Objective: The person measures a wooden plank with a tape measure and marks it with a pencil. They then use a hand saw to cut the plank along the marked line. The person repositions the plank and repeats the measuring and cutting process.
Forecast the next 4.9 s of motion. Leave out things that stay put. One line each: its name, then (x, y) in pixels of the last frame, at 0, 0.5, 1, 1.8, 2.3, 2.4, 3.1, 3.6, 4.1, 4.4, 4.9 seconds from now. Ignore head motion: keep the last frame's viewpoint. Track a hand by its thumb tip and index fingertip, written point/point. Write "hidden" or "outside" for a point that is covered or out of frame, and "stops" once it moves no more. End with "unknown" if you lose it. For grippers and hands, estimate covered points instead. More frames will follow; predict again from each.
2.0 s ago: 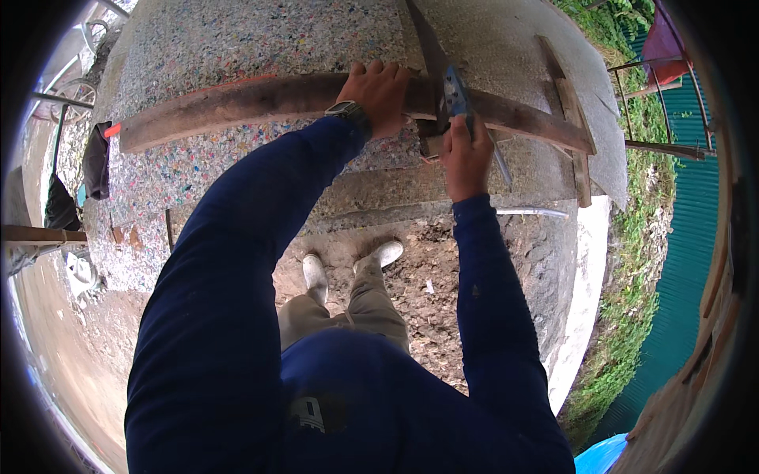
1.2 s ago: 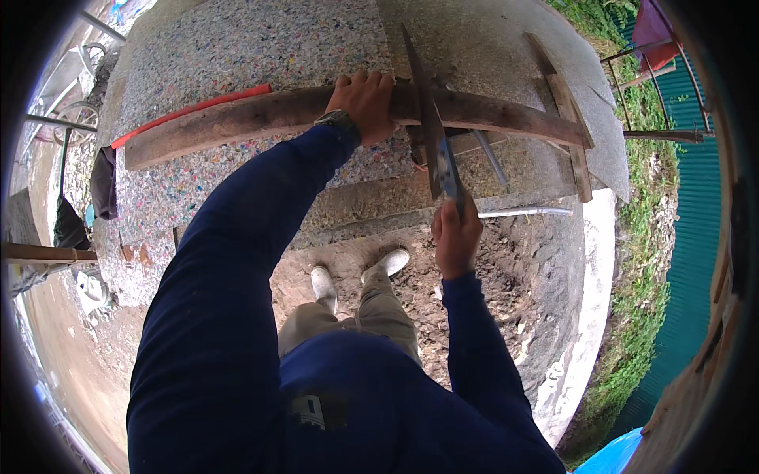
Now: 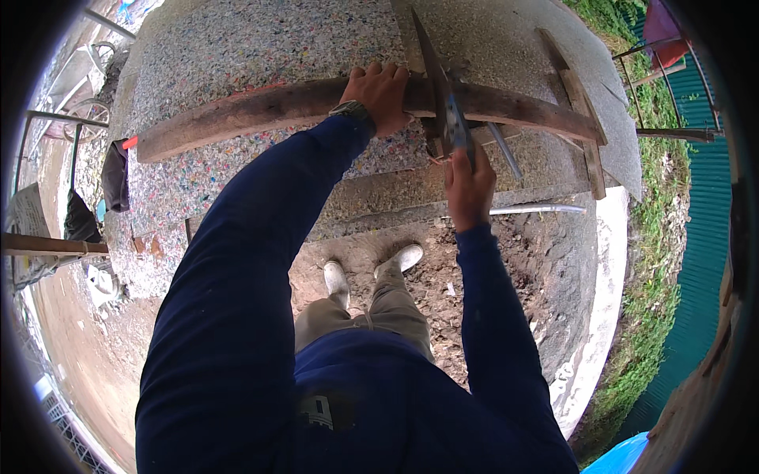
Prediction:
hand saw with blue handle: (446, 101) (442, 75) (448, 130) (441, 71) (448, 99) (440, 60) (441, 64) (449, 90) (463, 197) (440, 75) (444, 84)
right hand: (456, 147)/(452, 143) (454, 114)/(449, 116) (467, 186)/(465, 181) (452, 103)/(451, 112) (471, 159)/(467, 159) (457, 90)/(455, 98) (461, 101)/(458, 108) (464, 136)/(463, 139) (483, 285)/(480, 273) (453, 110)/(454, 113) (458, 117)/(455, 123)

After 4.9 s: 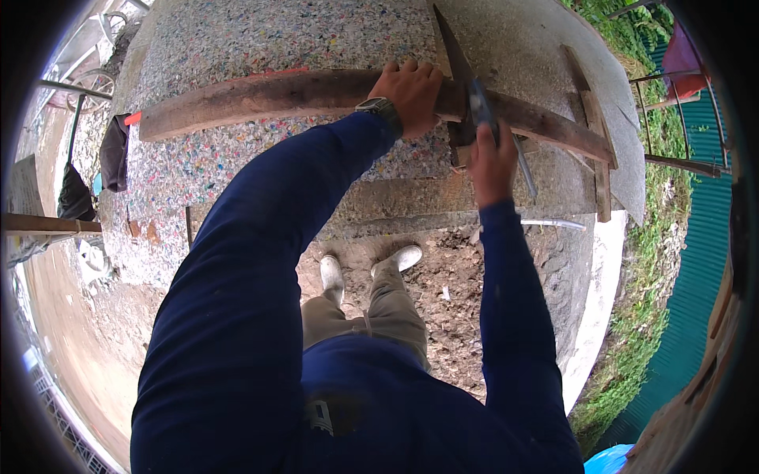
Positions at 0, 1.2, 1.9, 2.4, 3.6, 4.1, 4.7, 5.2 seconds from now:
hand saw with blue handle: (470, 89) (473, 153) (471, 102) (482, 220) (481, 216) (465, 105) (466, 98) (576, 160)
long wooden plank: (338, 91) (334, 93) (337, 92) (333, 94) (335, 91) (326, 89) (303, 92) (299, 92)
right hand: (481, 124)/(477, 130) (490, 209)/(487, 212) (481, 152)/(480, 153) (492, 299)/(490, 284) (490, 297)/(489, 285) (477, 161)/(476, 164) (481, 144)/(480, 152) (570, 230)/(564, 220)

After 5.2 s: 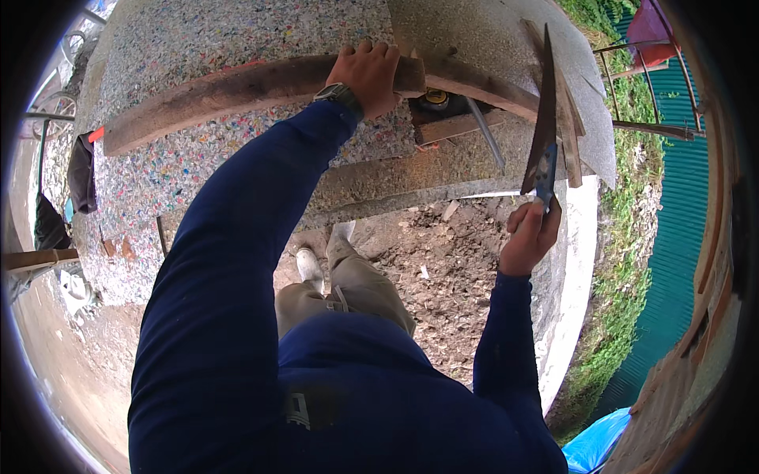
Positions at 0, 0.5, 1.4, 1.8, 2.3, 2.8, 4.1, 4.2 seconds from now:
hand saw with blue handle: (544, 133) (504, 69) (495, 58) stops
yellow and black tape measure: (435, 98) (435, 98) (435, 98) (435, 98) (441, 102) (451, 102) (479, 108) (484, 113)
left hand: (394, 91)/(393, 54) (379, 96)/(383, 53) (371, 100)/(379, 56) (357, 167)/(364, 142) (282, 218)/(285, 198) (259, 209)/(261, 193) (326, 239)/(320, 227) (329, 235)/(324, 224)
right hand: (543, 202)/(536, 192) (497, 72)/(505, 66) (422, 149)/(420, 139) (435, 108)/(449, 106) (439, 103)/(453, 98) (455, 111)/(469, 109) (467, 111)/(480, 93) (475, 116)/(485, 98)

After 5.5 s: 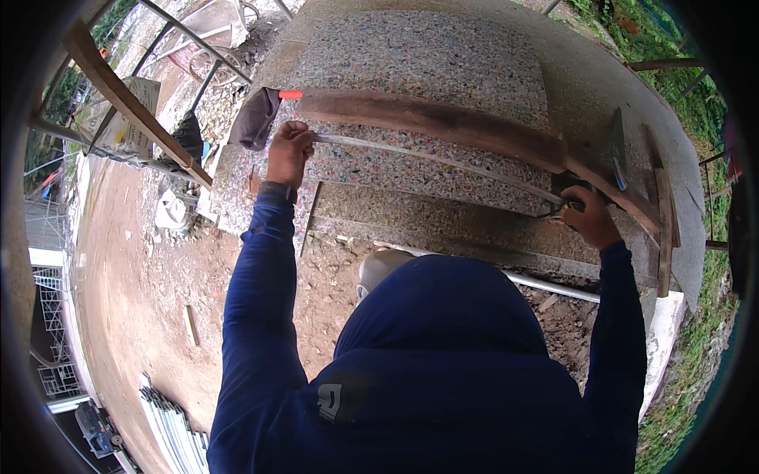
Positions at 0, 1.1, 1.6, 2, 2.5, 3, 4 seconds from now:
yellow and black tape measure: (572, 205) (594, 177) (592, 177) (591, 176) (579, 157) (575, 156) (595, 168)
left hand: (314, 133)/(309, 129) (291, 109)/(287, 112) (281, 112)/(279, 116) (277, 113)/(275, 116) (274, 109)/(274, 111) (280, 99)/(280, 102) (279, 100)/(278, 103)
right hand: (564, 214)/(565, 197) (586, 181)/(590, 172) (585, 182)/(588, 172) (584, 182)/(588, 172) (572, 163)/(576, 153) (565, 161)/(571, 149) (586, 173)/(591, 161)

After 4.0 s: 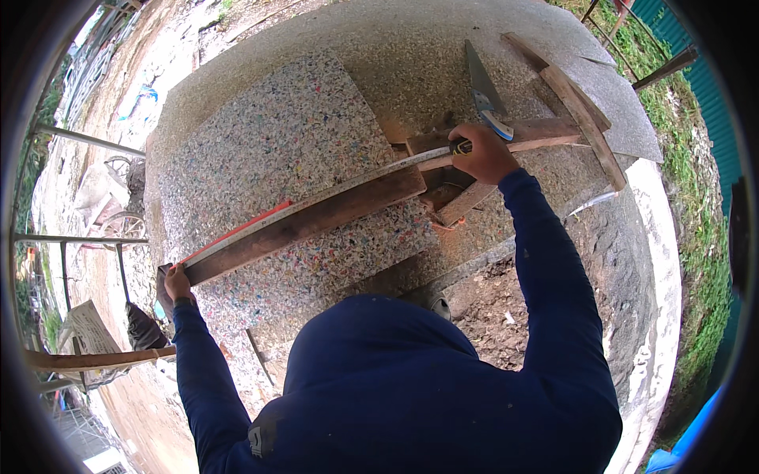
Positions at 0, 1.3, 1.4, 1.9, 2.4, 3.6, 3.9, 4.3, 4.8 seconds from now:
yellow and black tape measure: (460, 147) (453, 179) (448, 177) (452, 175) (450, 173) (440, 181) (435, 182) (512, 181) (542, 178)
left hand: (176, 262)/(178, 262) (183, 276)/(187, 282) (182, 276)/(186, 282) (183, 274)/(189, 279) (182, 272)/(189, 277) (181, 273)/(187, 276) (173, 276)/(178, 276) (195, 247)/(197, 243) (393, 203)/(379, 159)
right hand: (454, 158)/(454, 139) (448, 188)/(446, 167) (446, 189)/(444, 167) (448, 186)/(445, 165) (447, 184)/(446, 165) (435, 190)/(433, 168) (434, 193)/(431, 168) (501, 189)/(507, 161) (536, 182)/(544, 163)

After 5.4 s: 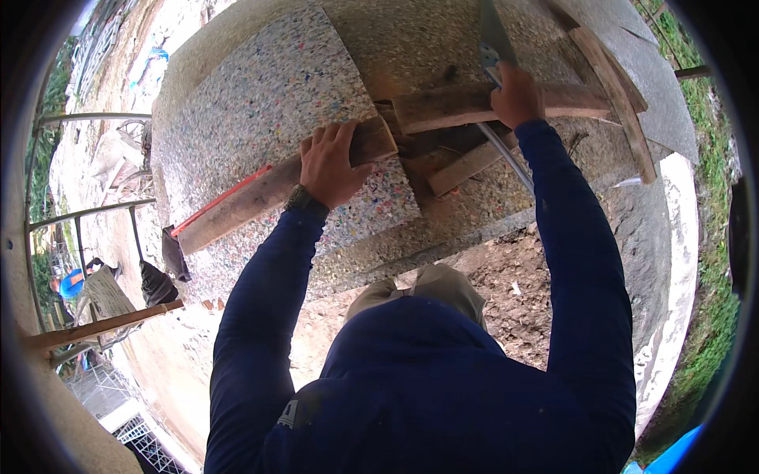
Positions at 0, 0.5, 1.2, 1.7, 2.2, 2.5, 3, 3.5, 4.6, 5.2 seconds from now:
hand saw with blue handle: (495, 41) (529, 68) (396, 179) (409, 194) (409, 176) (420, 191) (416, 180) (408, 155) (411, 164) (418, 183)
long wooden plank: (282, 180) (283, 179) (280, 176) (273, 180) (263, 185) stops
left hand: (367, 165)/(355, 122) (375, 159)/(359, 117) (381, 130)/(357, 116) (375, 127)/(352, 119) (365, 127)/(347, 120) stops
right hand: (495, 86)/(501, 66) (533, 115)/(548, 91) (422, 233)/(435, 202) (410, 241)/(424, 209) (405, 246)/(421, 215) (421, 274)/(433, 243) (416, 264)/(428, 231) (407, 239)/(419, 207) (410, 246)/(423, 215) (421, 270)/(431, 238)

